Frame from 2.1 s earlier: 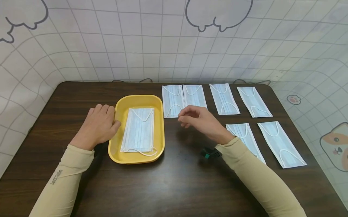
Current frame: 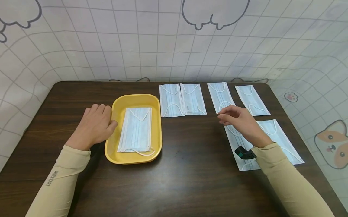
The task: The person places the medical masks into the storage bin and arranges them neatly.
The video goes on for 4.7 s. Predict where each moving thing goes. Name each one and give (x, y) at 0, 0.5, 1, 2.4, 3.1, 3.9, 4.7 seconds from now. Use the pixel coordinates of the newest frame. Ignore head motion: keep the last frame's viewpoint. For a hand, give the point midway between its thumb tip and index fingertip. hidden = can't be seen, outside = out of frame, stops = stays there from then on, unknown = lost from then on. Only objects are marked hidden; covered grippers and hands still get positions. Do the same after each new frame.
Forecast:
right hand: (216, 115) (224, 116) (231, 117) (242, 131) (245, 133) (242, 135) (240, 131)

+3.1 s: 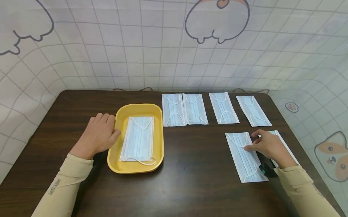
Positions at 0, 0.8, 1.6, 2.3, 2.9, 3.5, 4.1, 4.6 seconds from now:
light blue medical mask: (245, 156) (243, 154) (241, 152) (239, 150) (230, 144) (218, 135) (204, 128) (190, 123)
right hand: (247, 142) (244, 144) (241, 141) (237, 138) (228, 130) (217, 123) (205, 117) (193, 113)

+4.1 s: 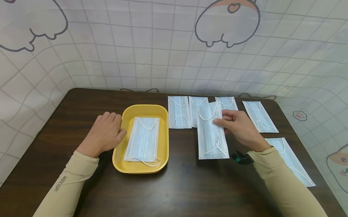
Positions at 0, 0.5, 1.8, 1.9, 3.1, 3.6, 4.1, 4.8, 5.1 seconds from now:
light blue medical mask: (212, 131) (199, 126) (164, 124) (162, 124) (140, 129) (138, 131) (138, 134) (139, 138) (142, 139)
right hand: (211, 120) (199, 116) (165, 112) (163, 113) (143, 116) (140, 118) (141, 120) (144, 120) (151, 118)

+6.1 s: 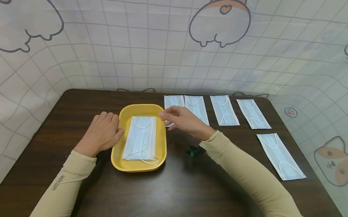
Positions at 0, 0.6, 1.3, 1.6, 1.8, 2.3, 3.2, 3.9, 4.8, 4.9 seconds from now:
right hand: (161, 116) (176, 114) (200, 112) (206, 113) (211, 113) (225, 115) (254, 120) (268, 130) (275, 140) (275, 140)

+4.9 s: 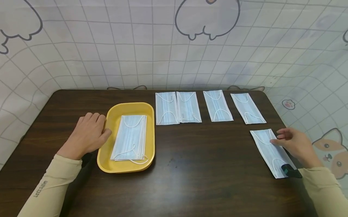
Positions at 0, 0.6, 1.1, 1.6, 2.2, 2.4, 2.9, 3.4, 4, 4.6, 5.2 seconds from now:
light blue medical mask: (272, 153) (268, 154) (264, 154) (257, 152) (248, 151) (244, 150) (240, 146) (233, 141) (225, 134) (211, 127) (196, 124)
right hand: (270, 136) (267, 139) (265, 138) (260, 136) (252, 134) (249, 133) (245, 129) (241, 125) (235, 120) (227, 114) (216, 110)

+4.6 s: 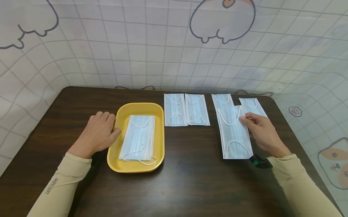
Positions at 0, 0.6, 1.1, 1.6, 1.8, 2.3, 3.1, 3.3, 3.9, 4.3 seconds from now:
light blue medical mask: (234, 132) (224, 127) (212, 123) (197, 119) (191, 118) (182, 116) (163, 116) (158, 117) (149, 119) (143, 122)
right hand: (236, 118) (226, 114) (214, 110) (199, 106) (194, 105) (186, 102) (168, 102) (163, 102) (152, 106) (149, 107)

